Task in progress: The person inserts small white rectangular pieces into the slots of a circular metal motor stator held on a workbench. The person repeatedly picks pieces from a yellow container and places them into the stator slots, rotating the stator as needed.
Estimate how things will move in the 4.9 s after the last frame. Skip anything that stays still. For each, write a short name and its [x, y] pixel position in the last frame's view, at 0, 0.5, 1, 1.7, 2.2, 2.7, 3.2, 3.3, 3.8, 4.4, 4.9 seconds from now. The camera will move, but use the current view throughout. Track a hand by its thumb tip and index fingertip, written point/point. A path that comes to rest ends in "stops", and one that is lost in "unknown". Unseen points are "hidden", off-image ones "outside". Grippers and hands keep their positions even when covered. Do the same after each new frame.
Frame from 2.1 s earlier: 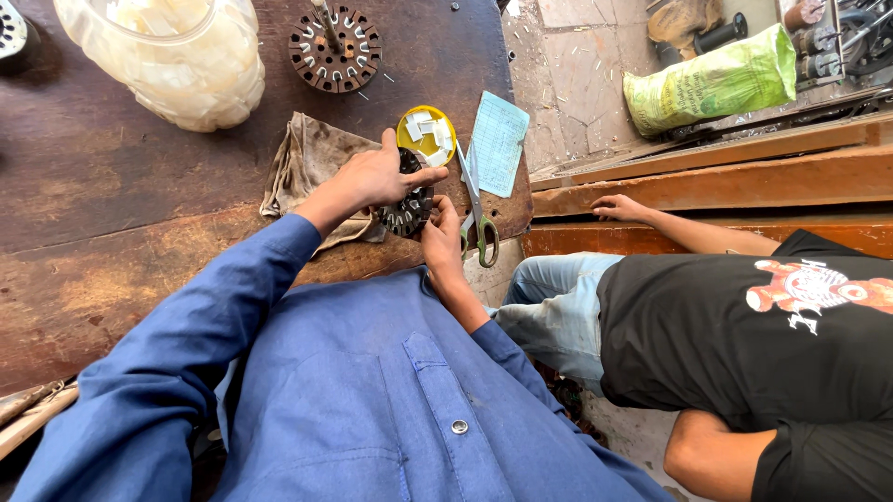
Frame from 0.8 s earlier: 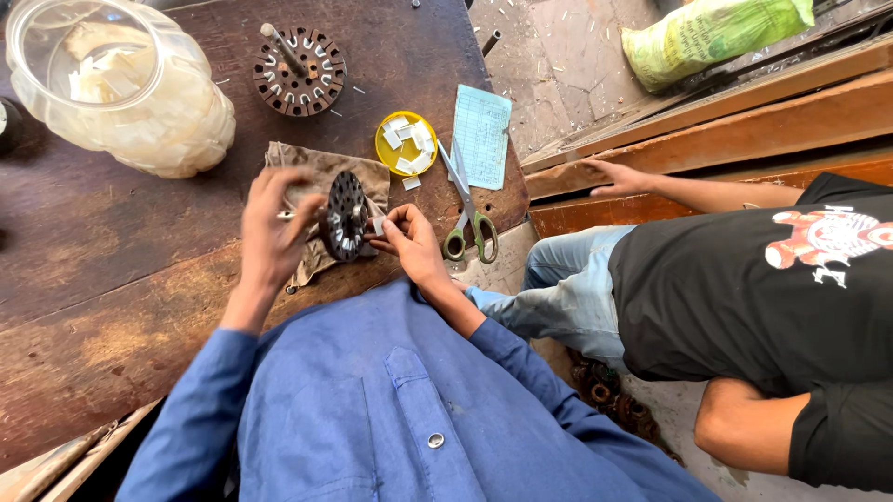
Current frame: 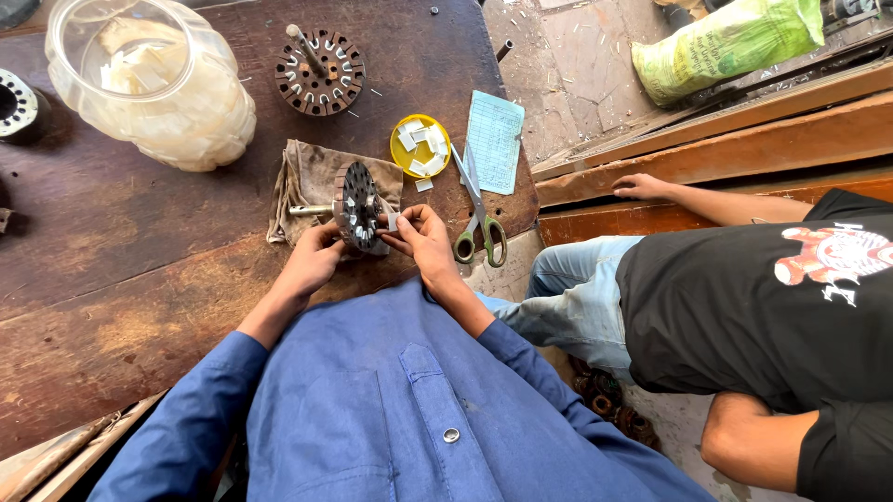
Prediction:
small white rectangular insulation piece: [392, 222] [382, 225] [389, 227] [388, 223] [388, 227] [384, 225] [387, 225] [387, 224] [388, 223] [390, 212] [356, 223]
left hand: [351, 240]/[364, 234] [355, 242]/[366, 233] [347, 246]/[363, 225] [351, 243]/[362, 227] [351, 245]/[366, 226] [351, 247]/[366, 226] [351, 241]/[362, 234] [349, 239]/[361, 233] [322, 252]/[319, 251] [270, 281]/[268, 240] [346, 230]/[352, 215]
right hand: [403, 216]/[401, 218] [392, 223]/[394, 225] [399, 224]/[400, 224] [398, 220]/[401, 221] [395, 222]/[400, 224] [392, 222]/[397, 224] [395, 223]/[396, 223] [396, 220]/[397, 220] [396, 218]/[396, 216] [390, 218]/[393, 210] [366, 232]/[362, 216]

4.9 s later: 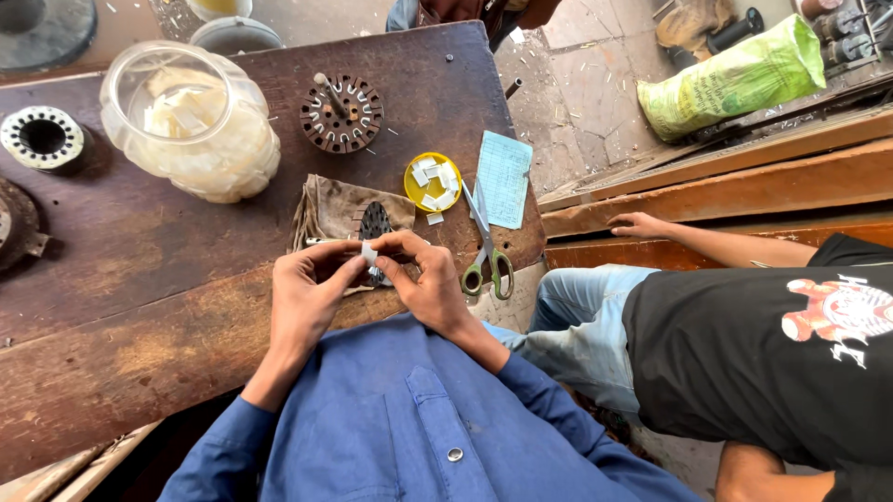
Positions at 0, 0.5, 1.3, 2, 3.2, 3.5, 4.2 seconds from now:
dark slotted motor stator with shaft: [375, 237] [375, 237] [375, 237] [362, 248] [360, 259] stops
left hand: [359, 259]/[365, 244] [354, 264]/[354, 253] [358, 265]/[347, 229] [376, 295]/[358, 197] [367, 303]/[355, 205] stops
right hand: [378, 261]/[375, 246] [374, 282]/[363, 267] [389, 259]/[386, 255] [369, 242]/[370, 233] [359, 261]/[359, 255] stops

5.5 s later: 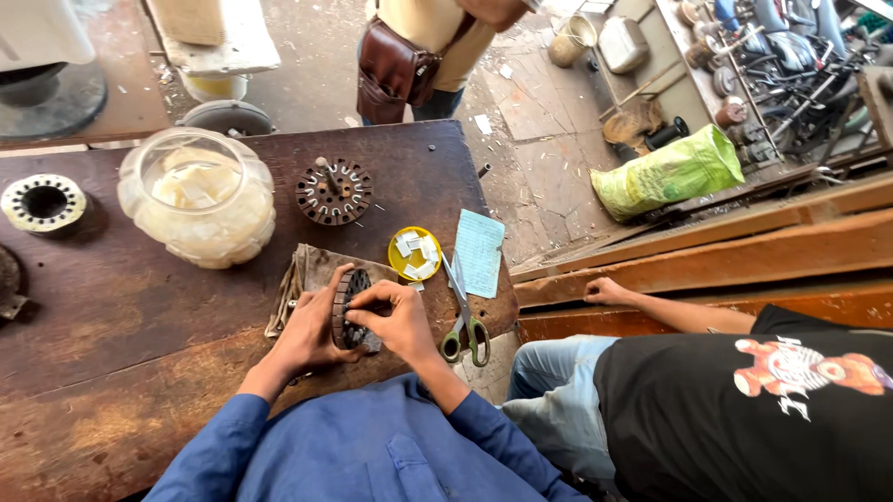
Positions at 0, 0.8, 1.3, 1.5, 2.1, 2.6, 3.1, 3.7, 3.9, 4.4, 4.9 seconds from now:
dark slotted motor stator with shaft: [350, 308] [347, 308] [347, 310] [348, 314] [382, 309] [381, 311] [380, 308] [377, 317] [385, 313] [380, 311] [375, 317]
left hand: [363, 361]/[347, 267] [361, 355]/[343, 262] [317, 309]/[328, 301] [329, 311]/[338, 304] [375, 305]/[375, 298] [378, 305]/[375, 300] [375, 301]/[372, 296] [363, 321]/[371, 314] [363, 329]/[368, 321] [375, 311]/[375, 309] [370, 319]/[367, 325]
right hand: [351, 319]/[354, 308] [350, 309]/[362, 303] [355, 302]/[363, 297] [352, 304]/[362, 299] [401, 302]/[407, 301] [400, 303]/[406, 304] [396, 301]/[404, 303] [400, 313]/[403, 308] [404, 316]/[406, 307] [401, 309]/[403, 304] [386, 321]/[399, 316]

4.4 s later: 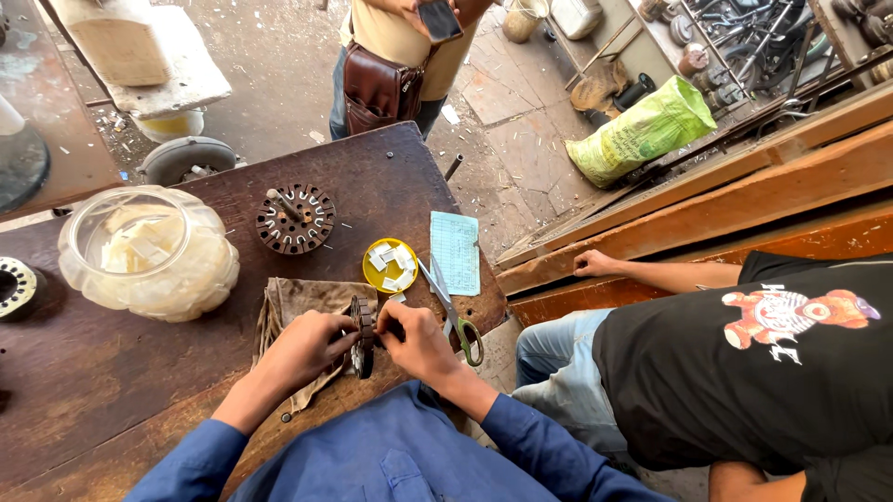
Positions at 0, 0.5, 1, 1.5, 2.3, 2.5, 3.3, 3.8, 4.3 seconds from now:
dark slotted motor stator with shaft: [361, 337] [360, 344] [360, 347] [357, 350] [365, 339] [368, 337] [373, 327] [379, 325] [363, 332]
left hand: [357, 339]/[357, 335] [354, 347]/[353, 353] [351, 353]/[351, 360] [350, 346]/[348, 361] [354, 346]/[355, 338] [362, 342]/[350, 338] [356, 330]/[358, 331] [365, 331]/[364, 335] [356, 316]/[352, 333]
right hand: [383, 331]/[384, 326] [371, 346]/[383, 338] [372, 355]/[388, 341] [371, 347]/[396, 334] [381, 337]/[370, 326] [385, 337]/[380, 326] [390, 321]/[383, 315] [411, 321]/[396, 320] [381, 350]/[376, 327]

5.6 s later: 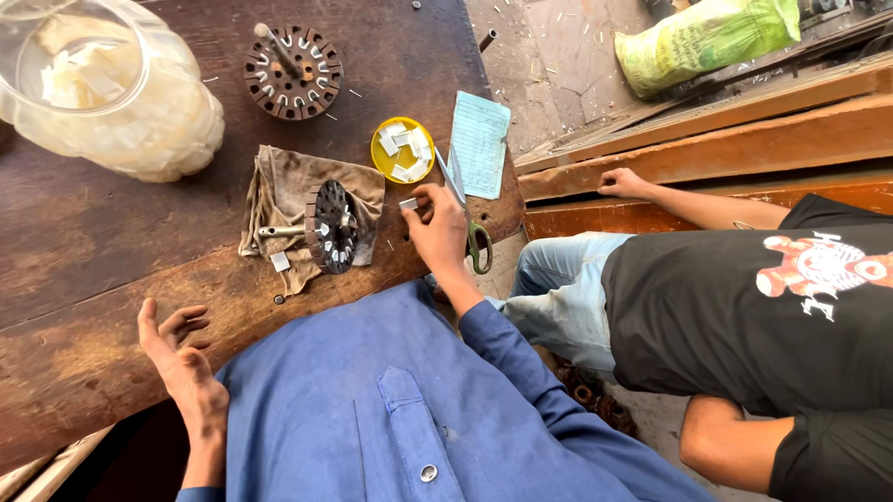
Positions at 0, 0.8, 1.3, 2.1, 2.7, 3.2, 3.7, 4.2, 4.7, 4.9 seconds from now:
dark slotted motor stator with shaft: [332, 226] [332, 226] [332, 226] [332, 226] [332, 226] [332, 226] [332, 226] [346, 230] [350, 217] [348, 222]
small white rectangular insulation piece: [409, 204] [364, 260] hidden hidden hidden hidden hidden hidden hidden hidden
small white rectangular insulation piece: hidden hidden hidden [386, 131] [358, 253] [353, 234] [347, 255] [375, 249] [392, 248] [361, 228]
left hand: [190, 355]/[145, 299] [213, 366]/[183, 298] [167, 338]/[169, 313] [191, 307]/[198, 275] [346, 253]/[342, 233] [341, 242]/[345, 231] [340, 256]/[338, 254] [373, 281]/[333, 208] [372, 269]/[345, 197] [373, 273]/[343, 199]
right hand: [406, 212]/[417, 198] [373, 265]/[380, 259] [341, 224]/[346, 211] [380, 145]/[391, 145] [366, 249]/[368, 243] [360, 247]/[364, 236] [365, 267]/[357, 259] [384, 255]/[383, 247] [395, 258]/[399, 253] [365, 239]/[369, 231]

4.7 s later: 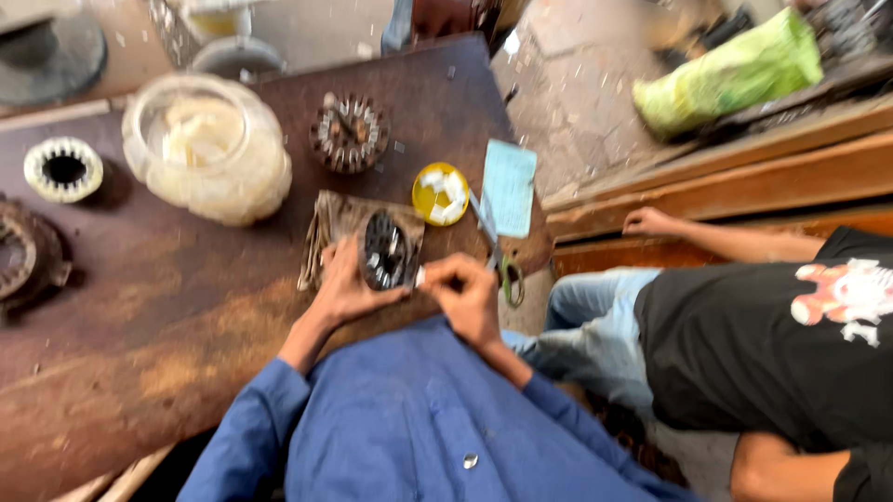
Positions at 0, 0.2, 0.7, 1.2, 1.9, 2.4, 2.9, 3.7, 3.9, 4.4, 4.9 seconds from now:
dark slotted motor stator with shaft: [382, 251] [380, 256] [379, 261] [378, 266] [378, 266] [378, 266] [380, 270] [328, 327] [361, 301] [378, 261] [377, 256]
small white rectangular insulation piece: [420, 276] [393, 256] [375, 263] [373, 264] [370, 265] [366, 265] hidden hidden hidden hidden hidden
small white rectangular insulation piece: hidden hidden hidden hidden hidden hidden hidden [438, 188] [447, 194] [413, 242] [387, 240]
left hand: [402, 297]/[378, 232] [403, 301]/[377, 233] [394, 304]/[379, 245] [392, 309]/[377, 243] [391, 311]/[374, 245] [389, 312]/[373, 247] [395, 320]/[367, 239] [283, 367]/[281, 294] [321, 328]/[330, 254] [371, 267]/[366, 233] [386, 250]/[383, 233]
right hand: [423, 286]/[427, 280] [396, 267]/[400, 259] [378, 266]/[379, 259] [378, 277]/[375, 271] [379, 265]/[393, 258] [374, 266]/[388, 267] [431, 217]/[440, 217] [428, 184]/[431, 177] [435, 192]/[438, 186] [417, 246]/[425, 235] [396, 253]/[395, 240]

